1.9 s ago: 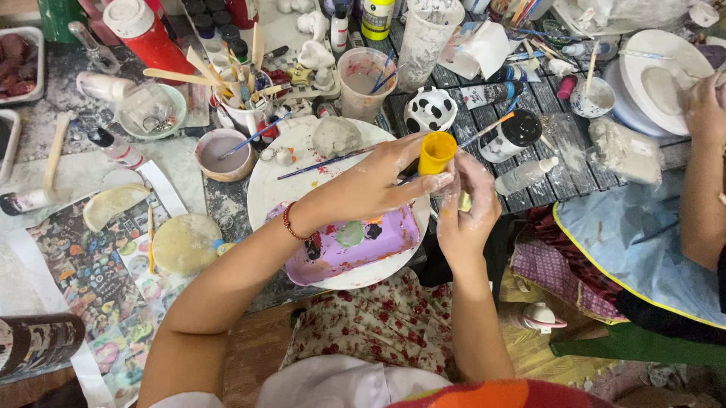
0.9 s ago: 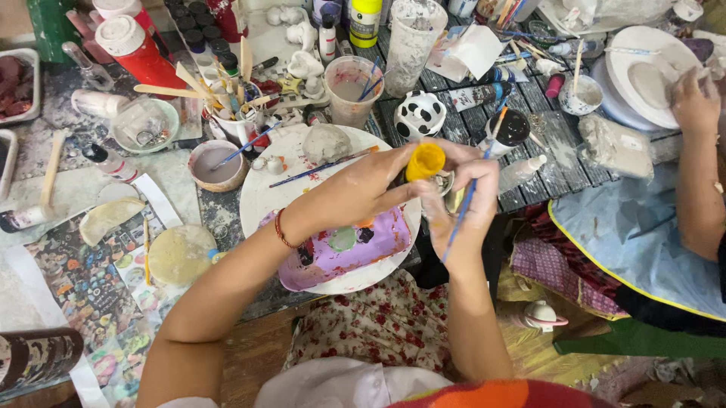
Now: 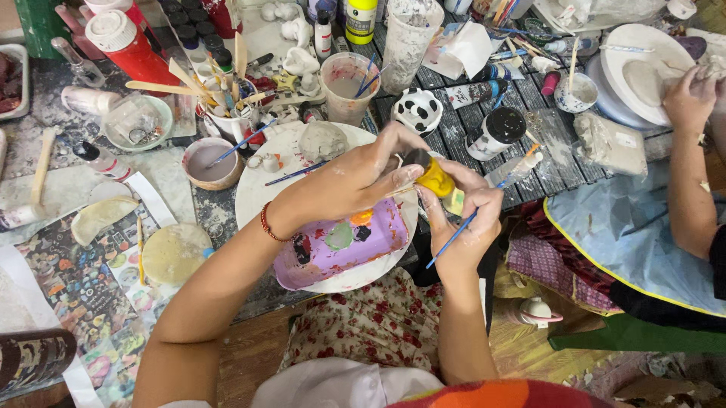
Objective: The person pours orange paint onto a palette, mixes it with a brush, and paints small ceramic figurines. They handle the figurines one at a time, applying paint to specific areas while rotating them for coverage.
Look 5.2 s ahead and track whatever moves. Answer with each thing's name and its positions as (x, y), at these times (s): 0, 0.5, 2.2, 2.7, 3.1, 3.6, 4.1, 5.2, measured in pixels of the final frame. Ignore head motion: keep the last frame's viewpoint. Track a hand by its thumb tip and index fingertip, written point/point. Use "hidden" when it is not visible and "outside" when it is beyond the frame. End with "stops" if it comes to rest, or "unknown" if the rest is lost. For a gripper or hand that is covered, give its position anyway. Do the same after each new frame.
small yellow paint jar: (436, 178) (430, 188) (264, 76) (249, 99) (240, 114) (230, 129) (230, 129) hidden
black paint jar lid: (416, 162) (414, 170) hidden hidden hidden (239, 128) (239, 128) hidden
thin blue-handled paintbrush: (479, 209) (472, 209) (292, 86) (313, 116) (362, 139) (383, 240) (356, 242) (350, 241)
left hand: (417, 172)/(416, 144) (421, 179)/(404, 156) unknown
right hand: (420, 184)/(465, 202) (415, 191)/(448, 216) (272, 59)/(285, 62) (284, 98)/(295, 86) (356, 124)/(347, 119) (362, 234)/(366, 235) (337, 235)/(339, 235) (330, 232)/(332, 234)

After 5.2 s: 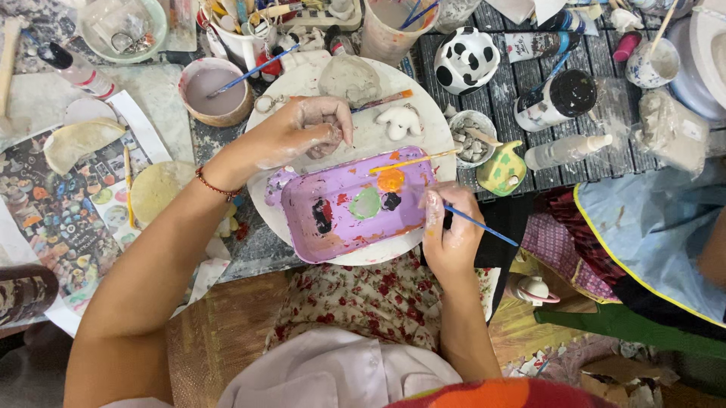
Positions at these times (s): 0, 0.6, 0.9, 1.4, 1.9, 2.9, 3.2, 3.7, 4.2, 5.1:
thin blue-handled paintbrush: (463, 216) (452, 227) (451, 226) (453, 229) (451, 226) (440, 229) stops
right hand: (430, 195)/(431, 198) (421, 203)/(423, 204) (421, 204)/(424, 204) (423, 206)/(426, 206) (421, 204)/(422, 205) (414, 205)/(417, 202) stops

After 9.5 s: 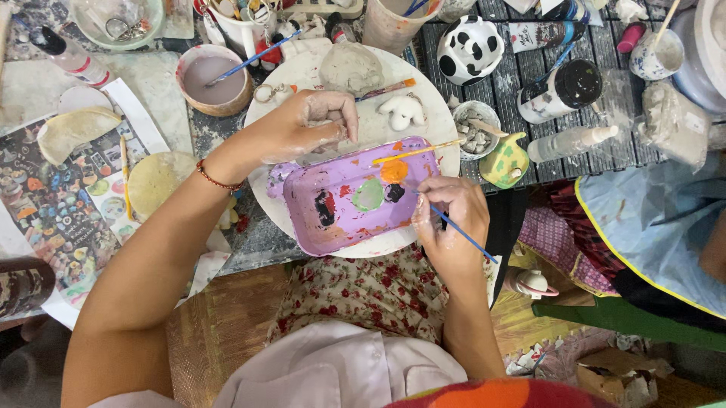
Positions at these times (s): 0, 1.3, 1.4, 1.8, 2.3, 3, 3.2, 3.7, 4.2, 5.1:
thin blue-handled paintbrush: (448, 220) (462, 217) (464, 221) (458, 218) (455, 224) (514, 232) (527, 226) (550, 220) (538, 226) (594, 198)
plain white ceramic figurine: hidden hidden hidden hidden hidden (322, 77) (300, 79) (239, 184) (197, 257) (271, 144)
left hand: (350, 132)/(356, 138) (353, 134)/(361, 139) (353, 134)/(361, 140) (355, 133)/(363, 138) (360, 135)/(366, 140) (384, 91)/(392, 65) (393, 94)/(387, 57) (320, 190)/(320, 164) (239, 252)/(182, 199) (221, 214)/(159, 160)
right hand: (419, 196)/(431, 197) (431, 192)/(442, 200) (432, 193)/(442, 200) (427, 193)/(441, 199) (427, 200)/(447, 200) (478, 206)/(500, 212) (490, 202)/(512, 207) (505, 194)/(529, 200) (487, 198)/(510, 203) (533, 161)/(560, 167)

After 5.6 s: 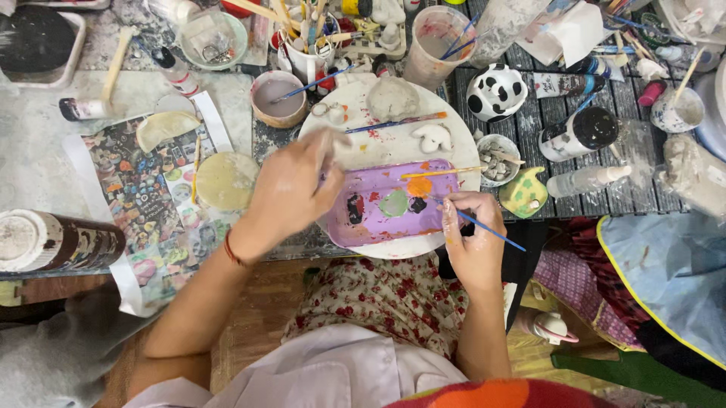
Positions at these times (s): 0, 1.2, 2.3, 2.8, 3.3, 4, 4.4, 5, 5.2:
thin blue-handled paintbrush: (475, 221) (512, 218) outside outside (620, 361) (598, 337) (596, 334) outside outside
plain white ceramic figurine: (337, 143) (415, 117) stops
white figurine with orange spots: (337, 113) (337, 113) (541, 176) (574, 252) (547, 229) (541, 224) (538, 221) (542, 216) (537, 204)
left hand: (340, 170)/(342, 153) (344, 136)/(333, 98) (557, 206)/(590, 161) (581, 276)/(644, 249) (551, 249)/(594, 221) (545, 242)/(582, 215) (542, 241)/(577, 212) (552, 241)/(582, 201) (541, 229)/(571, 191)
right hand: (447, 205)/(458, 208) (487, 202)/(497, 213) outside outside (646, 378)/(656, 357) (615, 355)/(628, 336) (618, 356)/(620, 334) outside/(715, 306) outside/(716, 285)

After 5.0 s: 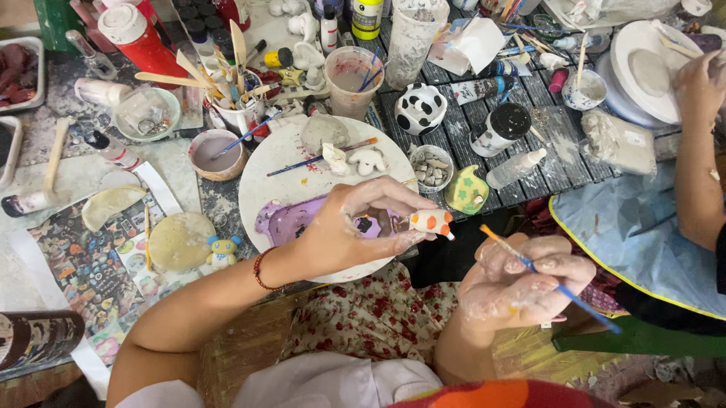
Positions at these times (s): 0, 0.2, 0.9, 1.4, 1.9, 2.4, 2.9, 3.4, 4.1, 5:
thin blue-handled paintbrush: (547, 278) (548, 260) (494, 220) (503, 222) (502, 218) (520, 259) (519, 264) (520, 260) (531, 250) (473, 304)
white figurine with orange spots: (430, 221) (428, 211) (413, 239) (413, 247) (412, 247) (412, 246) (410, 244) (410, 244) (411, 241) (429, 216)
left hand: (415, 242)/(425, 208) (411, 234)/(424, 200) (394, 245)/(418, 226) (395, 254)/(418, 234) (394, 254)/(416, 233) (393, 254)/(415, 233) (393, 252)/(412, 230) (392, 252)/(412, 231) (394, 248)/(415, 229) (408, 236)/(422, 213)
right hand: (547, 272)/(544, 264) (553, 253)/(543, 248) (497, 217)/(486, 218) (492, 225)/(479, 223) (493, 219)/(480, 220) (490, 256)/(494, 242) (465, 278)/(478, 264) (480, 253)/(485, 240) (520, 246)/(514, 239) (454, 283)/(481, 286)

